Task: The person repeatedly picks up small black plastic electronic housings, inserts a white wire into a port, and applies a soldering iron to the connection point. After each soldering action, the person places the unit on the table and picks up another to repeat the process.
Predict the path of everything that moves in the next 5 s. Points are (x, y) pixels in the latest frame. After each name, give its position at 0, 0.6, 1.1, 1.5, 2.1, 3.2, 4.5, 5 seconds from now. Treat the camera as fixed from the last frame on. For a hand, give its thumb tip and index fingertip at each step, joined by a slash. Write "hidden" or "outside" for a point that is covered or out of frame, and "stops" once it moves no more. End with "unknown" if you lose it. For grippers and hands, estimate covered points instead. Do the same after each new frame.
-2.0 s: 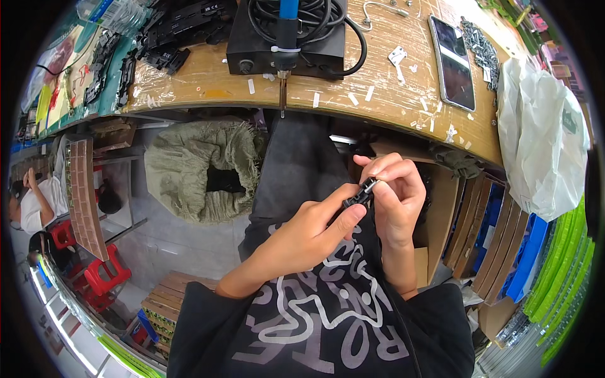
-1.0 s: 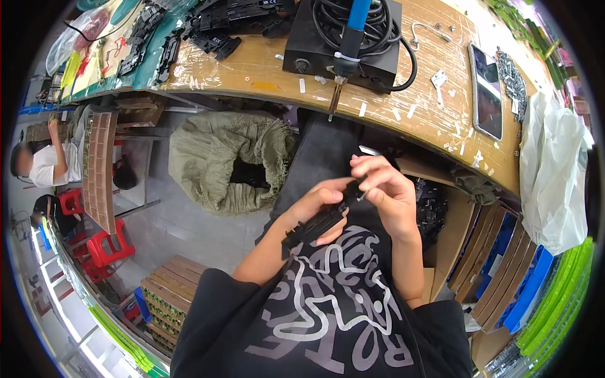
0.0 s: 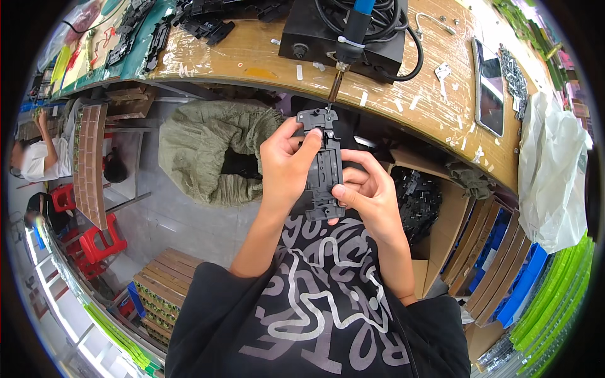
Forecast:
right hand: (337, 188)/(337, 156) (340, 185)/(339, 154) (339, 182)/(338, 153) (340, 178)/(338, 149) (340, 181)/(338, 152) (339, 176)/(338, 148) stops

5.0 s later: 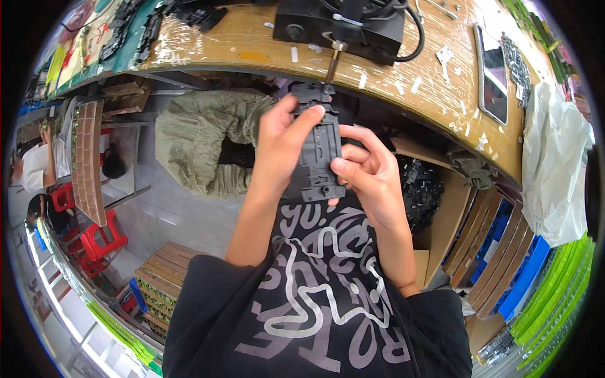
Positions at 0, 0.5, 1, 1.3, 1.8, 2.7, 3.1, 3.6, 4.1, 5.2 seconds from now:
black plastic chassis housing: (320, 144) (429, 186) hidden hidden hidden hidden hidden hidden hidden hidden
black plastic chassis housing: (149, 36) (149, 36) (156, 23) (140, 49) (197, 113) (314, 166) (321, 180) (332, 205) (321, 231) (314, 152)
small silver metal clip: hidden hidden hidden hidden hidden (399, 179) (401, 181) (401, 177) (382, 205) hidden
left hand: (319, 109)/(325, 99) (149, 49)/(132, 53) (155, 38)/(144, 32) (135, 67)/(132, 60) (186, 133)/(193, 120) (337, 200)/(333, 151) (344, 204)/(318, 183) (356, 233)/(322, 206) (347, 192)/(361, 201) (314, 107)/(318, 105)
right hand: (338, 161)/(335, 133) (421, 198)/(432, 191) (501, 163)/(507, 150) (516, 74)/(514, 62) (515, 67)/(515, 68) (390, 192)/(412, 185) (396, 190)/(416, 181) (402, 183)/(413, 176) (378, 216)/(384, 200) (330, 179)/(324, 154)

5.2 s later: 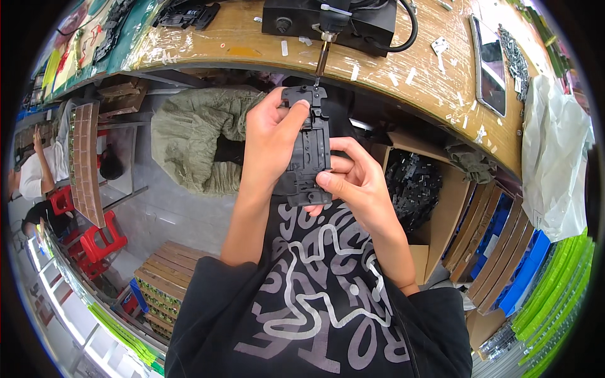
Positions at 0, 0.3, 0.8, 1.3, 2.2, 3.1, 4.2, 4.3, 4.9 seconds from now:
black plastic chassis housing: (306, 146) (307, 145) (307, 146) (306, 144) (307, 139) (307, 137) (412, 188) (416, 188) hidden
black plastic chassis housing: (187, 15) (187, 15) (187, 15) (187, 15) (187, 15) (187, 15) (191, 14) (193, 13) (187, 31)
left hand: (305, 101)/(309, 99) (306, 100)/(310, 98) (306, 99)/(310, 96) (305, 98)/(310, 96) (304, 93)/(308, 90) (303, 91)/(310, 89) (198, 24)/(199, 5) (197, 23)/(200, 4) (177, 49)/(200, 18)
right hand: (322, 173)/(317, 148) (322, 173)/(316, 146) (324, 171)/(316, 143) (323, 169)/(315, 141) (324, 165)/(318, 138) (323, 158)/(317, 134) (413, 196)/(417, 196) (417, 194)/(420, 194) (508, 60)/(507, 50)

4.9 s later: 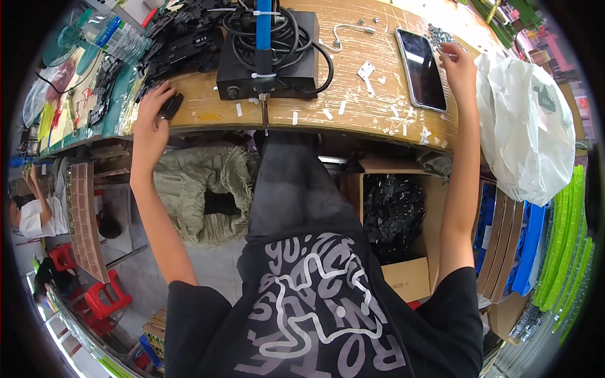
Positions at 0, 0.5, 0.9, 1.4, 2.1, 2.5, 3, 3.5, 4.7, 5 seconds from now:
black plastic chassis housing: (164, 102) (155, 106) (196, 166) (282, 225) (292, 236) (283, 245) (277, 187) (277, 183) (274, 179) (274, 177)
small silver metal clip: hidden hidden hidden (327, 197) (322, 203) (323, 212) hidden hidden hidden hidden
left hand: (159, 118)/(173, 91) (152, 121)/(159, 99) (175, 155)/(166, 135) (288, 183)/(326, 187) (314, 193)/(333, 201) (304, 203)/(326, 207) (270, 159)/(269, 153) (271, 152)/(269, 147) (268, 151)/(266, 145) (267, 148)/(266, 143)
right hand: (443, 55)/(441, 46) (442, 49)/(436, 41) (436, 85)/(437, 78) (328, 200)/(336, 189) (328, 203)/(328, 192) (327, 208)/(324, 198) (298, 194)/(293, 177) (297, 193)/(292, 175) (295, 189)/(290, 172) (294, 186)/(289, 170)

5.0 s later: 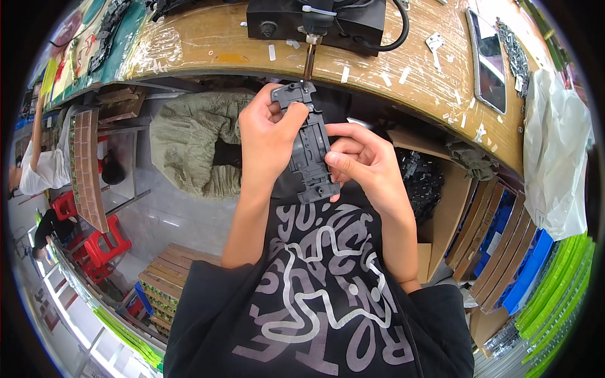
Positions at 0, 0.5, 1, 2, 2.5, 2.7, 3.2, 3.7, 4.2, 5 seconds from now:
black plastic chassis housing: (307, 143) (299, 137) (307, 144) (311, 140) (424, 181) (426, 187) hidden hidden hidden hidden
black plastic chassis housing: outside outside outside outside outside outside outside (176, 119) (207, 154) (358, 183)
small silver metal clip: hidden hidden hidden hidden hidden hidden hidden hidden (512, 65) (400, 158)
left hand: (301, 104)/(300, 97) (290, 94)/(289, 86) (301, 105)/(299, 97) (306, 102)/(302, 94) (175, 25)/(163, 13) (182, 1)/outside outside (193, 143)/(196, 76) (188, 181)/(277, 134) (355, 211)/(362, 170)
right hand: (330, 156)/(325, 135) (325, 149)/(318, 126) (330, 157)/(325, 135) (332, 152)/(329, 131) (420, 186)/(425, 184) (427, 192)/(430, 191) (517, 97)/(520, 86) (510, 68)/(511, 65) (516, 68)/(515, 64) (411, 160)/(415, 150)

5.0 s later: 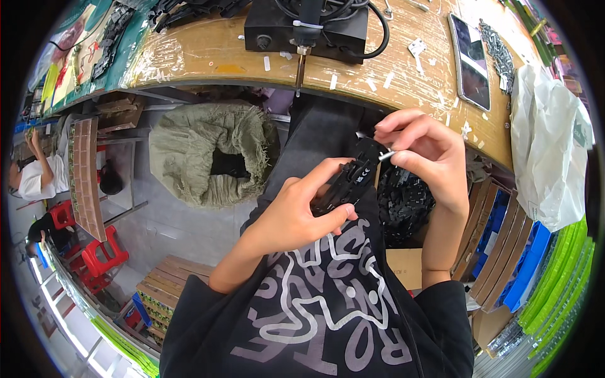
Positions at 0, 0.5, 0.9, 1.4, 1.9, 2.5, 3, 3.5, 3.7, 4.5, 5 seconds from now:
black plastic chassis housing: (348, 181) (348, 191) (343, 189) (339, 197) (307, 198) (298, 154) (298, 152) stops
small silver metal clip: (386, 155) (374, 166) (367, 166) (354, 175) hidden hidden hidden hidden hidden hidden hidden
left hand: (347, 209)/(352, 170) (344, 216)/(354, 178) (336, 208)/(346, 174) (336, 212)/(340, 190) (310, 156)/(319, 154) (292, 112)/(300, 110) (292, 108)/(298, 112) (292, 105)/(295, 109) (291, 106)/(297, 108) (290, 103)/(299, 103) (289, 108)/(297, 110)
right hand: (396, 156)/(400, 146) (382, 165)/(386, 159) (375, 166)/(380, 160) (361, 175)/(358, 168) (335, 155)/(332, 137) (322, 168)/(317, 131) (320, 165)/(317, 129) (315, 171)/(316, 151) stops

